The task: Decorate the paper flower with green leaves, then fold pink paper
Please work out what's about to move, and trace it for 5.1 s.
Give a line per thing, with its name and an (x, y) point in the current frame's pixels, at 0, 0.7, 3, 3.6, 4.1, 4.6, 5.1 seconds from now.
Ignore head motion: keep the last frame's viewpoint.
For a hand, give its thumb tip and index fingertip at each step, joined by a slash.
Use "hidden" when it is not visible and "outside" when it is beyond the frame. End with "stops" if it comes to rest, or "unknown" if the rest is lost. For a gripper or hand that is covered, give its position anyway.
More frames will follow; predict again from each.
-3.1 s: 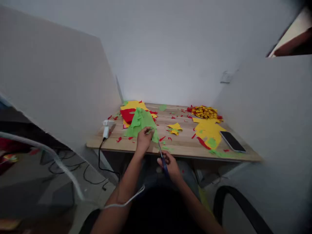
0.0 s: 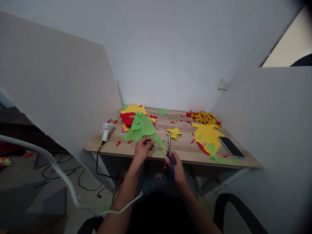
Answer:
blue-handled scissors: (171, 157) (149, 147) (152, 142) stops
white hot glue gun: (106, 131) (106, 131) (124, 116) (174, 118) (189, 123) (186, 123) (182, 124)
small green paper leaf: (155, 139) hidden (174, 131) stops
left hand: (156, 140)/(150, 141) (144, 138)/(138, 138) (130, 123)/(125, 125) (161, 121)/(160, 123) (168, 133)/(167, 135) (173, 132)/(173, 134) (169, 132)/(170, 132)
right hand: (164, 157)/(166, 152) (151, 144)/(154, 138) (162, 126)/(160, 126) (173, 126)/(171, 127) (190, 132)/(187, 133) (188, 131)/(184, 133) (182, 131)/(181, 135)

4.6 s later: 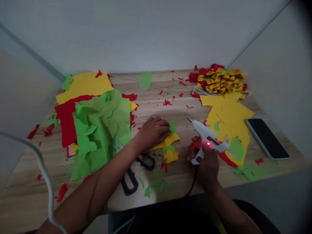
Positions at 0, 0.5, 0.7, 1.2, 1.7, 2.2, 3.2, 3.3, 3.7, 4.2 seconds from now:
white hot glue gun: (206, 137) (195, 138) (192, 142) (180, 140) (176, 138) (178, 140) stops
left hand: (170, 134)/(171, 135) (164, 135)/(165, 132) (163, 135)/(165, 131) (160, 131)/(165, 129) stops
right hand: (203, 142)/(194, 142) (192, 143)/(188, 145) (187, 149)/(187, 154) (176, 149)/(185, 162) (174, 147)/(181, 157) (175, 147)/(182, 159) (176, 150)/(184, 163) (175, 148)/(184, 162) (175, 147)/(184, 163) (176, 149)/(185, 165)

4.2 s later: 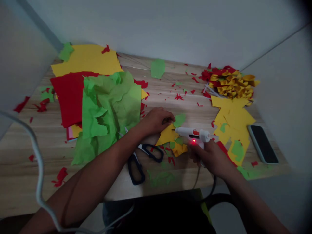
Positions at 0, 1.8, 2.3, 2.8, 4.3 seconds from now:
white hot glue gun: (194, 135) outside (13, 148) stops
left hand: (169, 123)/(174, 122) (11, 162)/outside unknown
right hand: (187, 144)/(195, 160) (194, 141)/(190, 132) (184, 117)/(183, 113) (185, 116)/(184, 112) (180, 122)/(176, 116)

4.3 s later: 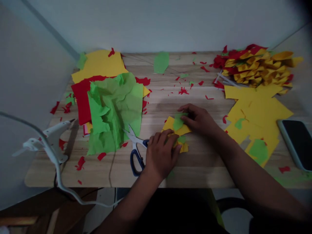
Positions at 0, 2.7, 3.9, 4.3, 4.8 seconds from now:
blue-handled scissors: (137, 146) (136, 150) (134, 132) (91, 122) (98, 121)
crumpled green paper sheet: (115, 112) (115, 112) (116, 118) (112, 134) (112, 133)
small green paper leaf: (179, 121) (174, 130) stops
left hand: (179, 145)/(178, 137) (58, 154)/(54, 155) (80, 128)/(73, 121) (77, 129)/(79, 127) (71, 130)/(74, 127)
right hand: (183, 118)/(179, 111) (142, 147)/(144, 145) (136, 144)/(134, 126) (88, 115)/(93, 113) (100, 116)/(99, 114)

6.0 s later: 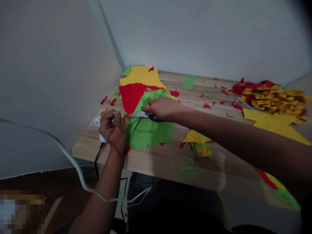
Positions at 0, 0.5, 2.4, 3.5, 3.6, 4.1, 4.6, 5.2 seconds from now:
blue-handled scissors: (144, 116) (229, 115) (233, 128) stops
white hot glue gun: (100, 126) hidden (206, 145) (218, 137) (218, 137) (219, 137) (217, 135) (222, 139)
crumpled green paper sheet: (149, 124) (151, 115) stops
jagged green paper leaf: (119, 118) (112, 116) hidden (200, 118) (200, 118) (202, 119) stops
left hand: (119, 114)/(119, 115) (108, 117)/(103, 110) unknown
right hand: (152, 115)/(146, 113) (233, 122)/(231, 116) (187, 152)/(180, 146) (213, 143)/(218, 152) (213, 143)/(219, 152) (214, 144)/(224, 156) (211, 142)/(223, 155) (215, 145)/(225, 158)

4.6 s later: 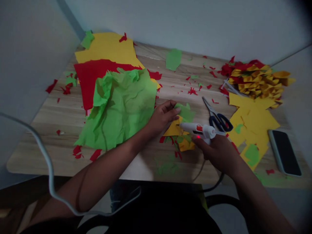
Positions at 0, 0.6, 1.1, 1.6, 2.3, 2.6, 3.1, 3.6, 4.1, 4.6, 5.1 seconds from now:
white hot glue gun: (199, 131) (203, 134) (227, 128) (225, 127) (219, 129) (219, 129) (218, 129) stops
jagged green paper leaf: (183, 110) (184, 111) (179, 110) (179, 119) (177, 119) (177, 120) (175, 116) (175, 117) (175, 118) (171, 116) hidden
left hand: (182, 110)/(177, 109) (183, 110)/(177, 110) (178, 111)/(173, 115) (171, 116)/(168, 117) (172, 112)/(169, 116) (171, 114)/(167, 115) (174, 119)/(170, 108) (175, 121)/(171, 106) (170, 117)/(171, 114) (175, 120)/(173, 112) (176, 117)/(175, 117)
right hand: (192, 137)/(204, 150) (196, 141)/(205, 153) (218, 129)/(211, 134) (216, 129)/(208, 133) (209, 130)/(204, 135) (208, 131)/(203, 135) stops

